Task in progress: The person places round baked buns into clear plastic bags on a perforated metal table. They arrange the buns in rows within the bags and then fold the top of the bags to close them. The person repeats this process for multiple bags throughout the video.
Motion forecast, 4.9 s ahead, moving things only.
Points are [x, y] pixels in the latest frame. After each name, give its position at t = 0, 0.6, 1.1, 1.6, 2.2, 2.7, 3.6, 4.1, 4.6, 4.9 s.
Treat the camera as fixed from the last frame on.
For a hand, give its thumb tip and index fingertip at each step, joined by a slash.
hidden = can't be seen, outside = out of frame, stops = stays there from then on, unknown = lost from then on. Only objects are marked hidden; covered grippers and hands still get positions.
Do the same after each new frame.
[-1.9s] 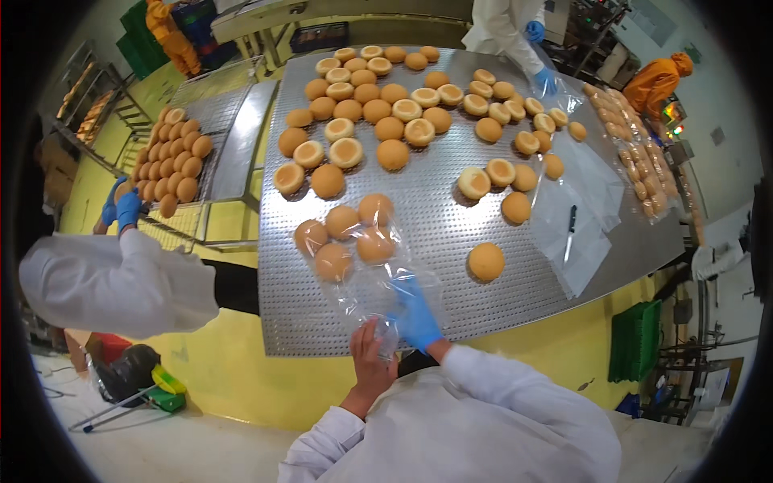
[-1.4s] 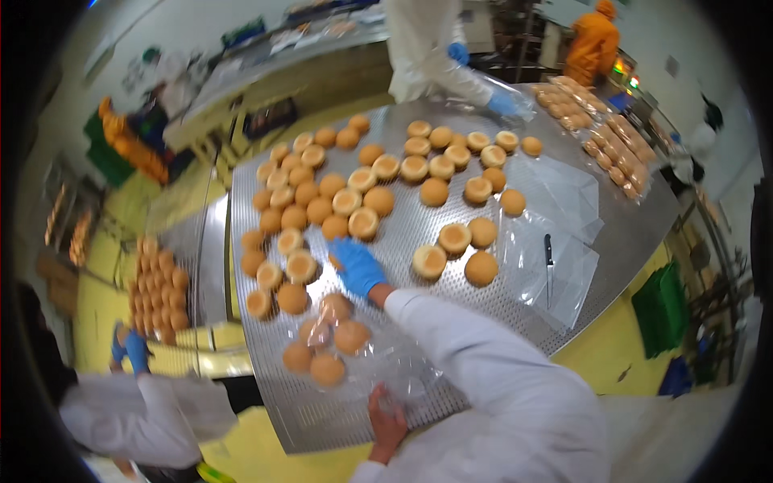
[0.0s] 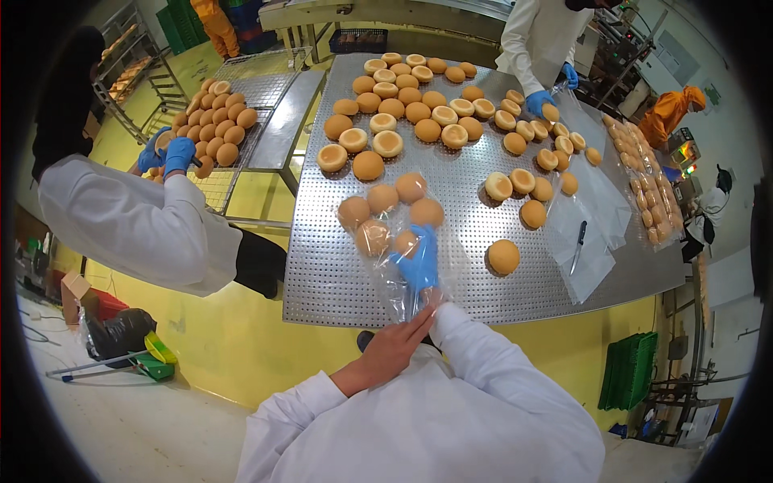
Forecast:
clear plastic bag: [399, 248] [394, 240] [401, 245] [394, 270] [391, 275] [395, 263] [396, 266] [391, 261] [382, 266] [384, 262]
round golden bun: [407, 244] [396, 230] [387, 249] stops
round golden bun: hidden hidden hidden hidden hidden hidden [429, 178] [416, 185] [356, 175] [368, 176]
left hand: [406, 347]/[432, 316] [408, 343]/[434, 314] [418, 304]/[411, 267] [409, 320]/[402, 294] [407, 319]/[398, 293] [414, 313]/[403, 287] [398, 313]/[384, 292] [388, 316]/[375, 296] [428, 347]/[432, 319] [420, 344]/[425, 322]
right hand: [389, 253]/[407, 226] [395, 259]/[406, 238] [445, 362]/[422, 347] [382, 108]/[390, 90] [342, 153]/[346, 132] [392, 151]/[391, 130] [430, 196]/[423, 168] [422, 197]/[415, 168] [361, 191]/[358, 161] [362, 188]/[364, 158]

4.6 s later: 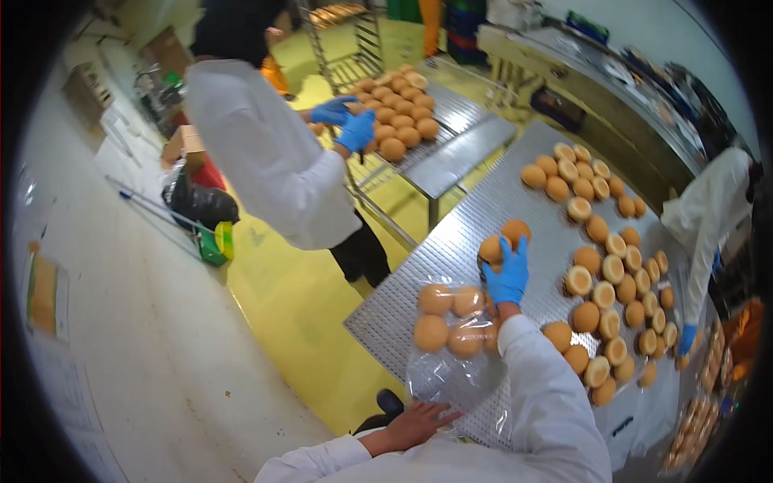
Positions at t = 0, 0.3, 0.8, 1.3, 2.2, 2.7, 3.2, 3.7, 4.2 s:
clear plastic bag: [457, 341] [461, 339] [448, 340] [456, 339] [460, 355] [462, 360] [462, 350] [474, 336] [477, 339]
round golden bun: [512, 253] [512, 253] [472, 232] [490, 217] [449, 458] [489, 392] [503, 354] [506, 341] [506, 341]
round golden bun: [493, 250] [502, 256] hidden hidden [445, 480] [443, 409] [467, 363] [473, 355] [473, 355]
round golden bun: [556, 337] [556, 337] [556, 337] [556, 337] [556, 337] [556, 337] [556, 337] [548, 373] [564, 360]
left hand: [434, 428]/[457, 411] [431, 420]/[451, 407] [431, 428]/[442, 419] [428, 428]/[443, 416] [418, 425]/[447, 411] [426, 437]/[455, 427] [428, 435]/[458, 425] [460, 403]/[483, 385] [448, 424]/[469, 408]
right hand: [487, 265]/[502, 237] [490, 262]/[509, 236] [462, 239]/[477, 212] [480, 225]/[503, 205] [473, 477]/[454, 435] [449, 411]/[476, 389] [457, 378]/[488, 357] [533, 366]/[549, 354] [563, 350]/[572, 340]

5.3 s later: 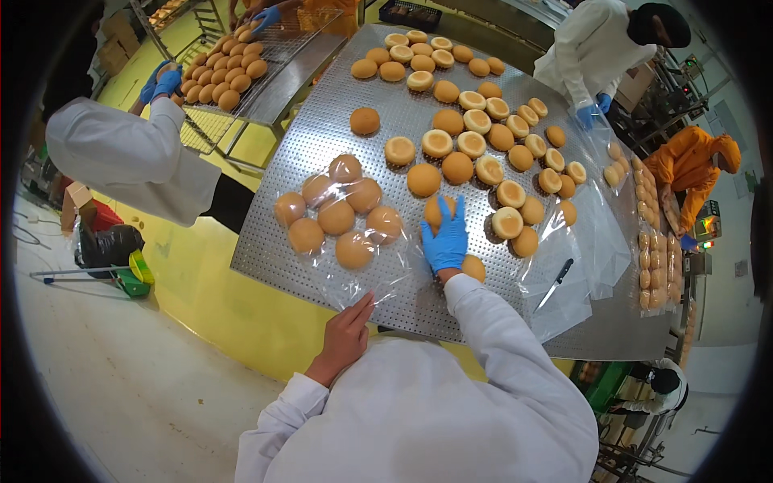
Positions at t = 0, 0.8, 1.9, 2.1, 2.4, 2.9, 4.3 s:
round golden bun: [440, 211] [383, 298] [396, 246] stops
round golden bun: hidden [393, 325] [328, 266] stops
round golden bun: [424, 180] [424, 180] [424, 180] [424, 180] [424, 180] [410, 160] [404, 314]
round golden bun: [400, 151] [400, 151] [400, 151] [400, 151] [400, 151] [400, 151] [400, 284]
left hand: [363, 326]/[374, 303] [368, 336]/[376, 302] [360, 347]/[372, 320] [361, 313]/[361, 285] [369, 296]/[365, 268] [373, 314]/[369, 290] [379, 289]/[376, 288]
right hand: [422, 226]/[441, 198] [391, 326]/[397, 288] [397, 282]/[412, 265] [404, 282]/[412, 276] [442, 257]/[439, 247] [404, 175]/[413, 145] [402, 302]/[408, 271]

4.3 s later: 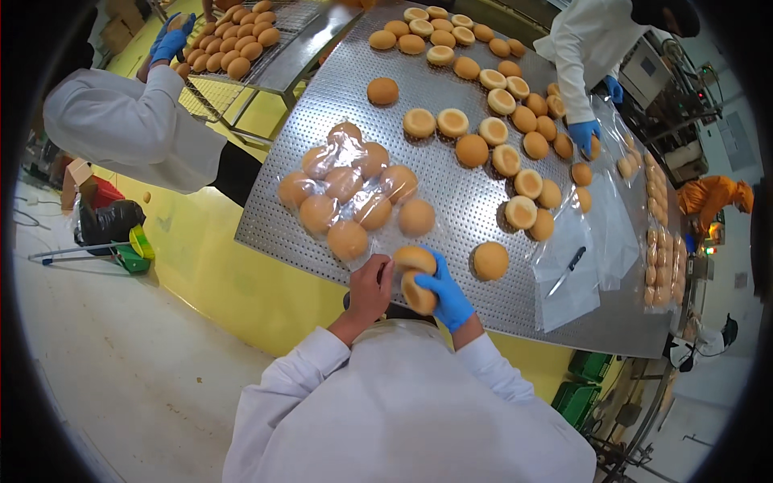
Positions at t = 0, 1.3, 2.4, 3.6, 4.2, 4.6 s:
clear plastic bag: [360, 203] [363, 203] [355, 206] [366, 250] [539, 292] [614, 259]
round golden bun: [418, 292] [404, 268] [363, 268] hidden hidden hidden
round golden bun: [414, 261] [406, 238] [388, 239] hidden hidden hidden
left hand: [392, 266]/[389, 265] [401, 289]/[395, 276] [355, 263]/[349, 233] [376, 322]/[387, 321] [511, 265]/[520, 266] [608, 226]/[606, 225]
right hand: [416, 280]/[421, 248] [410, 282]/[422, 258] [414, 281]/[413, 273] [395, 282]/[389, 280] [572, 333]/[564, 331] [623, 309]/[621, 306]

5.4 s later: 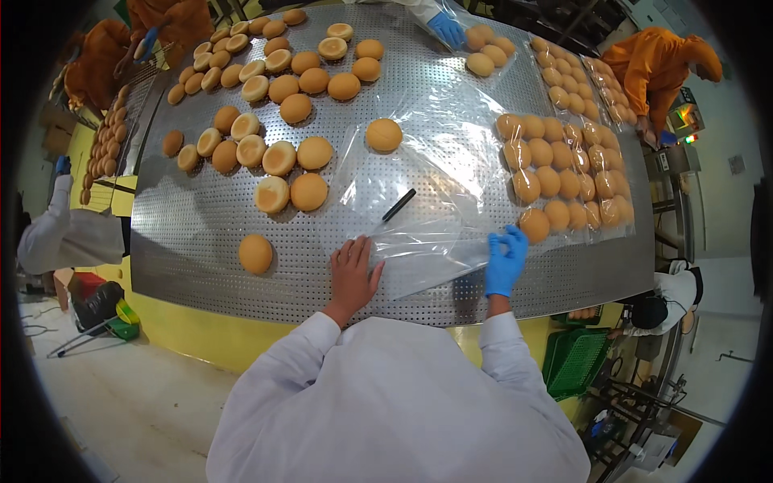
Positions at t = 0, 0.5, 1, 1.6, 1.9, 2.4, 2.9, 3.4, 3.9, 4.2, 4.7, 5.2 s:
clear plastic bag: [429, 242] [363, 237] [189, 300] [158, 249] [181, 254] [175, 257] [180, 231] [168, 241] [183, 244] [182, 244] [184, 236] [180, 235]
round golden bun: [226, 157] [226, 157] [226, 157] [226, 157] [226, 157] [226, 157] [226, 157] [226, 157] [216, 160] [218, 189] [200, 186] [224, 191]
round golden bun: [251, 151] [251, 151] [251, 151] [251, 151] [251, 151] [251, 151] [251, 151] [251, 151] [240, 166] [234, 175] [226, 196] [219, 220]
left hand: [378, 265]/[368, 241] [398, 267]/[416, 258] [181, 285]/[187, 275] [118, 224]/[131, 211] [145, 231]/[153, 221] [140, 243]/[147, 234] [130, 237]/[129, 230] [215, 292]/[208, 269] [206, 297]/[204, 286] [207, 296]/[200, 287] [201, 299]/[197, 293] [205, 284]/[200, 285]
right hand: [493, 236]/[497, 238] [430, 272]/[417, 269] [198, 282]/[202, 285] [229, 275]/[234, 269] [237, 259]/[244, 239] [247, 250]/[256, 235] [203, 261]/[200, 239] [202, 232]/[207, 216] [218, 156]/[232, 130] [239, 190]/[234, 158] [196, 205]/[188, 181] [211, 208]/[224, 182]

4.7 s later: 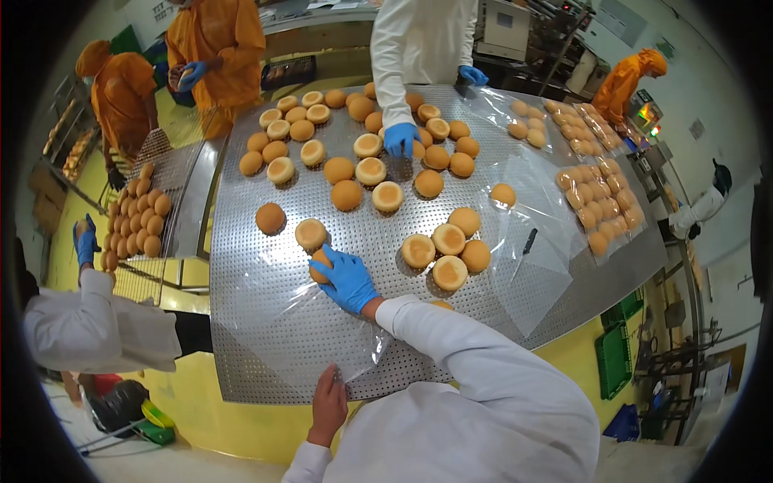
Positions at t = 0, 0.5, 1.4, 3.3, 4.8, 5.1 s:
clear plastic bag: [312, 324] [304, 322] [301, 332] [328, 316] stops
round golden bun: [322, 266] [372, 266] [374, 359] [315, 284] stops
round golden bun: [380, 270] [386, 295] [398, 378] [298, 319] stops
left hand: [345, 389]/[339, 383] [345, 371]/[339, 374] [349, 351]/[346, 348] [357, 376]/[352, 366] stops
right hand: [325, 286]/[314, 260] [371, 283]/[372, 257] [391, 364]/[371, 349] [466, 227]/[469, 218] [471, 273]/[471, 246] [446, 285]/[447, 258]

